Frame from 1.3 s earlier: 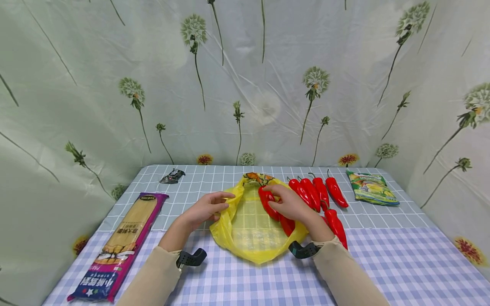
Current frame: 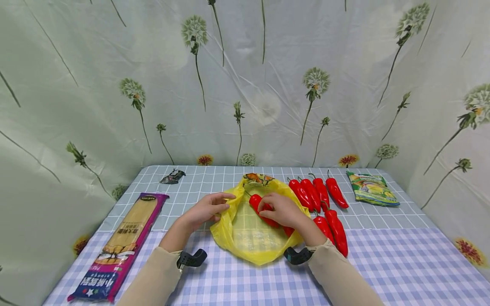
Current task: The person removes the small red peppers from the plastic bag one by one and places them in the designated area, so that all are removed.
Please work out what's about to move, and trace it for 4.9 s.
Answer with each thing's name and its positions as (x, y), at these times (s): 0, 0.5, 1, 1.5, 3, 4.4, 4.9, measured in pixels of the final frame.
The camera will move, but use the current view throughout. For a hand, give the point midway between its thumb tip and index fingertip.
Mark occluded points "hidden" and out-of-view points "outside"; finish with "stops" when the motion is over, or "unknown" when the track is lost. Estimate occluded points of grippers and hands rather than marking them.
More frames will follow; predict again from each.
red pepper: (264, 212) (265, 212) (265, 208) (274, 203) (298, 187) (331, 194) (342, 201)
right hand: (258, 215) (256, 213) (257, 208) (266, 205) (291, 184) (322, 184) (331, 190)

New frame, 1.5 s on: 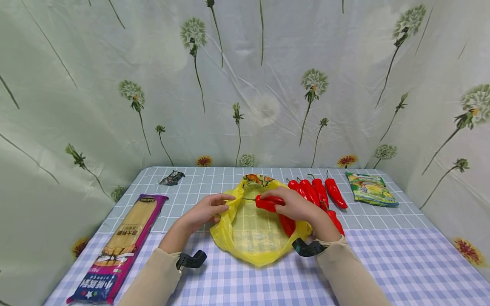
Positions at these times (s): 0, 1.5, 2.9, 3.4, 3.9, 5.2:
red pepper: (273, 204) (297, 188) (330, 194) (341, 201) (346, 210) (351, 228)
right hand: (266, 205) (290, 184) (321, 185) (330, 190) (336, 200) (338, 206)

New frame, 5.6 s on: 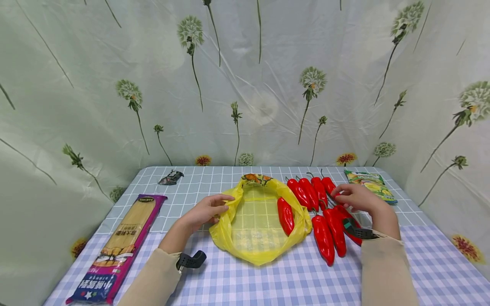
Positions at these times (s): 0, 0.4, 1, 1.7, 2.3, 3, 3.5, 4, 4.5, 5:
red pepper: (286, 217) (286, 217) (286, 217) (286, 217) (286, 217) (286, 217) (279, 218) (274, 221) (268, 224) (269, 224)
right hand: (333, 200) (328, 196) (316, 188) (297, 187) (280, 196) (282, 200) (275, 204) (265, 211) (258, 215) (255, 220)

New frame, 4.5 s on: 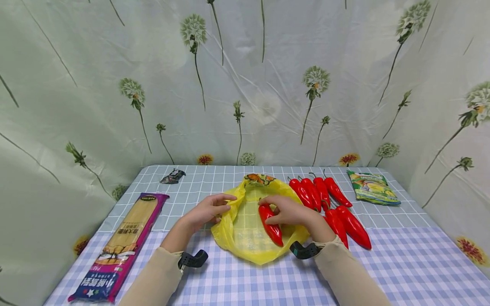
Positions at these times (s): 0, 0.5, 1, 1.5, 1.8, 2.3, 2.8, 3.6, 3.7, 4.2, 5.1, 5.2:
red pepper: (270, 224) (271, 224) (271, 218) (277, 210) (285, 204) (299, 196) (311, 193) (327, 192) (329, 192) (339, 193) (357, 201) (358, 202)
right hand: (260, 215) (257, 220) (256, 209) (263, 201) (271, 196) (286, 186) (301, 182) (320, 179) (321, 179) (328, 179) (344, 188) (346, 190)

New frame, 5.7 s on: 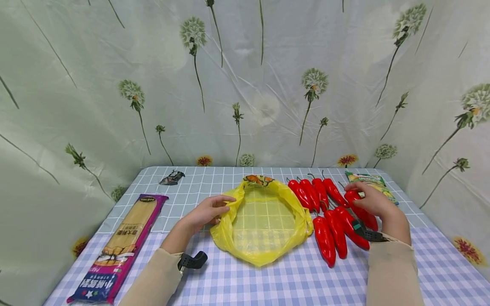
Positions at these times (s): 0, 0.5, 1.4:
red pepper: (361, 210) (364, 216) (364, 220)

